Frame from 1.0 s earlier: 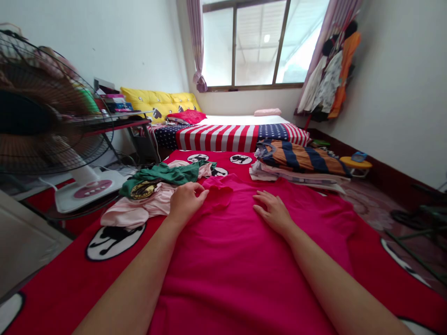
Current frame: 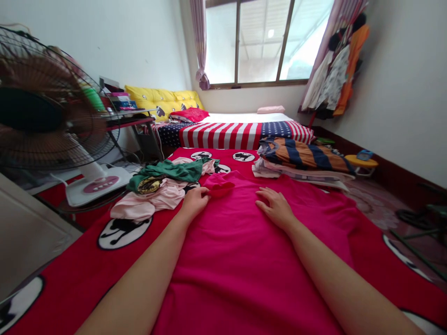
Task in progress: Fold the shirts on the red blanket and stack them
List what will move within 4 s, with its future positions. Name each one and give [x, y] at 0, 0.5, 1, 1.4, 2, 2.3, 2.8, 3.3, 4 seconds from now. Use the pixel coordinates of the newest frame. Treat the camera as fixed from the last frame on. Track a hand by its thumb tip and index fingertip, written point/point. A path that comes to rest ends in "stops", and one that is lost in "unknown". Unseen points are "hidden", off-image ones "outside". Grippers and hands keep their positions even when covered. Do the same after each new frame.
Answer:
magenta shirt: [258, 238] [256, 257] [246, 256] [246, 255] [276, 268] [274, 254] [268, 243] [270, 244] [277, 239]
left hand: [210, 196]/[212, 195] [184, 235]/[176, 230] [133, 334]/[122, 318] [135, 332]/[145, 290] outside outside [246, 215]/[239, 195] [255, 221]/[252, 204] [256, 222]/[249, 198]
right hand: [257, 201]/[255, 194] [251, 201]/[248, 196] [210, 191]/[214, 186] [207, 196]/[208, 195] [242, 178]/[240, 173] [259, 194]/[258, 192] [272, 194]/[270, 186] [276, 183]/[272, 176] [242, 172]/[243, 173]

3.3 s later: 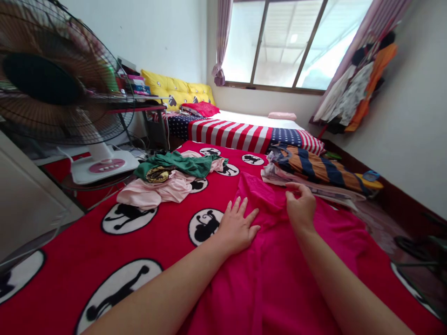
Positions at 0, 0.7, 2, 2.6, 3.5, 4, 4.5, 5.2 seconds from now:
magenta shirt: [272, 251] [277, 246] [284, 256] [282, 256] [282, 259] [282, 256] [275, 271] [289, 272]
left hand: [261, 226]/[259, 209] [262, 227]/[257, 202] [259, 231]/[272, 226] [259, 231]/[272, 226] [260, 227]/[267, 218] [259, 227]/[263, 210] [258, 223]/[257, 221] [262, 332]/[256, 333]
right hand: [288, 191]/[284, 184] [251, 174]/[252, 175] [286, 196]/[282, 195] [292, 194]/[290, 190] [281, 198]/[285, 203] [280, 189]/[282, 190] [274, 222]/[271, 217] [279, 220]/[274, 219]

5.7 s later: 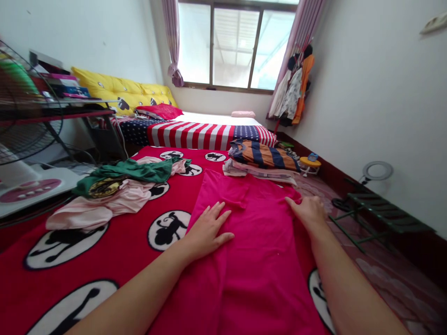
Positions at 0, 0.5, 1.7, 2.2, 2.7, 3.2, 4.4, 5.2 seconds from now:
magenta shirt: [244, 244] [245, 244] [229, 249] [228, 248] [219, 243] [225, 234] [227, 229] [227, 231]
left hand: [233, 234]/[234, 211] [233, 230]/[234, 209] [240, 193]/[234, 186] [244, 176]/[239, 178] [216, 188]/[212, 185] [219, 195]/[221, 185] [216, 196]/[226, 187] [217, 196]/[227, 187]
right hand: [286, 197]/[296, 200] [273, 182]/[269, 179] unknown

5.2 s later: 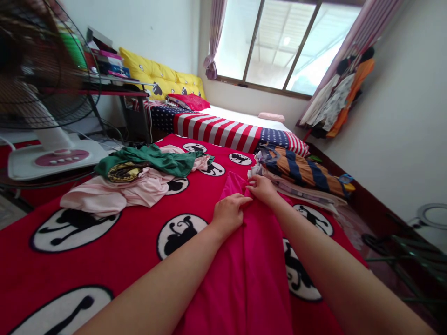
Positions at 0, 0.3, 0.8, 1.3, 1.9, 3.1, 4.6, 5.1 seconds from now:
magenta shirt: [246, 253] [247, 251] [241, 269] [241, 269] [241, 269] [247, 225] [235, 291] [244, 298]
left hand: [241, 208]/[254, 200] [241, 204]/[248, 195] [259, 217]/[247, 196] [249, 208]/[247, 196] [211, 274]/[217, 279] [237, 213]/[225, 198] [231, 226]/[226, 208] [243, 241]/[243, 226]
right hand: [249, 183]/[249, 179] [250, 179]/[252, 170] [286, 203]/[283, 193] [261, 227]/[262, 209] outside [286, 244]/[289, 225] unknown

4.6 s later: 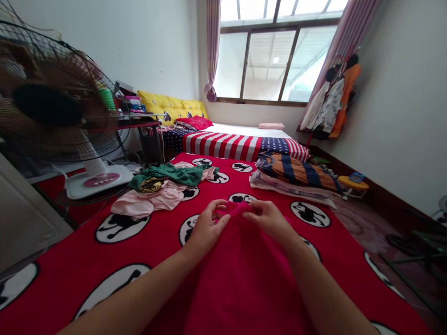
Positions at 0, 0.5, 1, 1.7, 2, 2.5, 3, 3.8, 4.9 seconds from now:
magenta shirt: [243, 274] [249, 274] [244, 274] [244, 278] [245, 278] [245, 269] [240, 274] [246, 272] [255, 304]
left hand: [232, 216]/[228, 204] [241, 223]/[243, 217] [224, 211]/[227, 213] [256, 221]/[253, 194] [274, 221]/[272, 210] [264, 199]/[252, 182] [254, 199]/[251, 188] [232, 203]/[226, 200] [231, 334]/[232, 326]

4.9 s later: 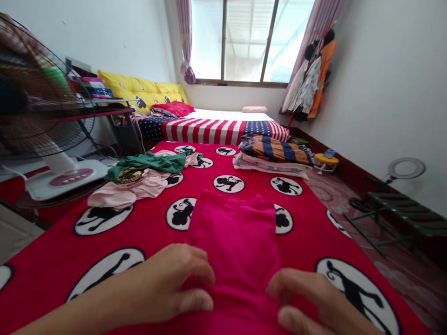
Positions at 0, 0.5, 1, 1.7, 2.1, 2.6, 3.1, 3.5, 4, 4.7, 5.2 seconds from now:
magenta shirt: [236, 261] [230, 249] [230, 250] [230, 251] [231, 248] [225, 254] [225, 254] [223, 244] [239, 222] [252, 205] [252, 205]
left hand: [215, 285]/[216, 279] [248, 217]/[247, 195] [245, 214]/[248, 213] [244, 224]/[247, 212] [216, 199]/[212, 200] [238, 206]/[243, 203] [239, 224]/[246, 206] [213, 184]/[219, 178] unknown
right hand: [276, 283]/[270, 276] [267, 211]/[269, 211] [263, 217]/[266, 209] [262, 222]/[259, 221] [269, 208]/[270, 200] [244, 236]/[241, 210] outside/[202, 282] [217, 303]/[199, 284] unknown

